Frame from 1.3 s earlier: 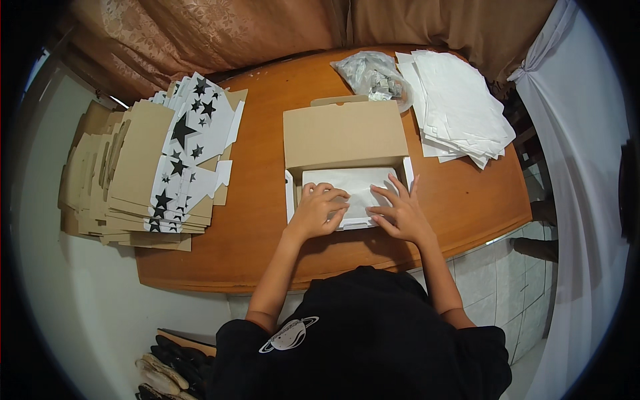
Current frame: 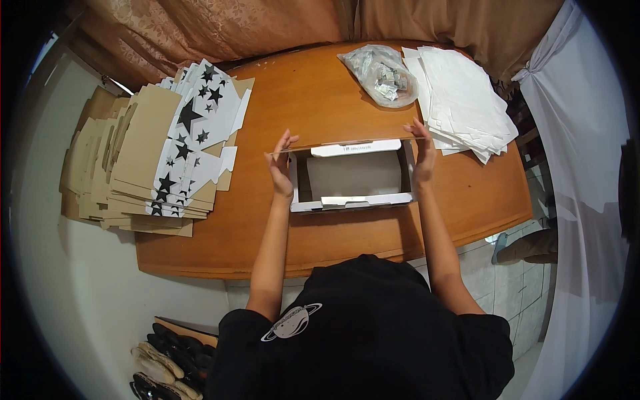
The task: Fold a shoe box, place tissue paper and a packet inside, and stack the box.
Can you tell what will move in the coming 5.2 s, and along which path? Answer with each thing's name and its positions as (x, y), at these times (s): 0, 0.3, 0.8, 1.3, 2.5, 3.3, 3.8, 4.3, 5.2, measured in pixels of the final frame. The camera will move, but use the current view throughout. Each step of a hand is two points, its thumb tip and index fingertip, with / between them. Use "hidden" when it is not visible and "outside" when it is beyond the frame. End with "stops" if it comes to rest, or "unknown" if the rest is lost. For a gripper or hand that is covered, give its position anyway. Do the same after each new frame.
left hand: (266, 151)/(290, 135) (299, 214)/(295, 180) (330, 209)/(286, 183) (330, 205)/(292, 187) (338, 220)/(337, 210) (334, 214)/(330, 201) (346, 211)/(343, 203) (345, 209)/(344, 203) (324, 155)/(315, 127)
right hand: (430, 143)/(415, 121) (416, 196)/(407, 177) (384, 207)/(394, 183) (387, 201)/(387, 186) (384, 203)/(386, 188) (377, 205)/(377, 191) (361, 211)/(355, 201) (360, 208)/(357, 199) (338, 206)/(332, 184)

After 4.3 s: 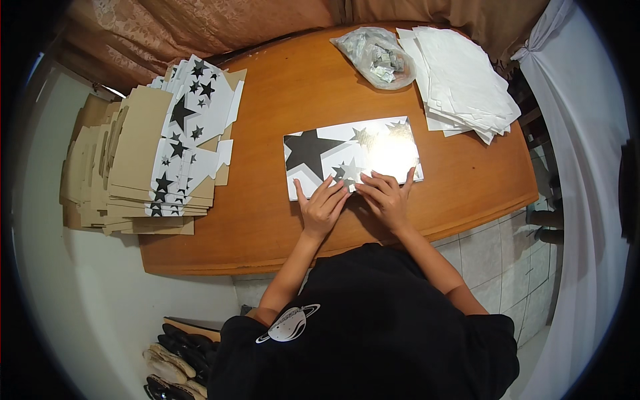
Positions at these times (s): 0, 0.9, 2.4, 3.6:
star-patterned shoe box: (352, 158) (357, 157) (355, 148) (150, 86)
left hand: (347, 196)/(345, 191) (321, 142)/(310, 113) (395, 193)/(418, 146) (197, 210)/(162, 181)
right hand: (362, 195)/(358, 186) (338, 194)/(331, 172) (409, 207)/(416, 173) (254, 112)/(231, 77)

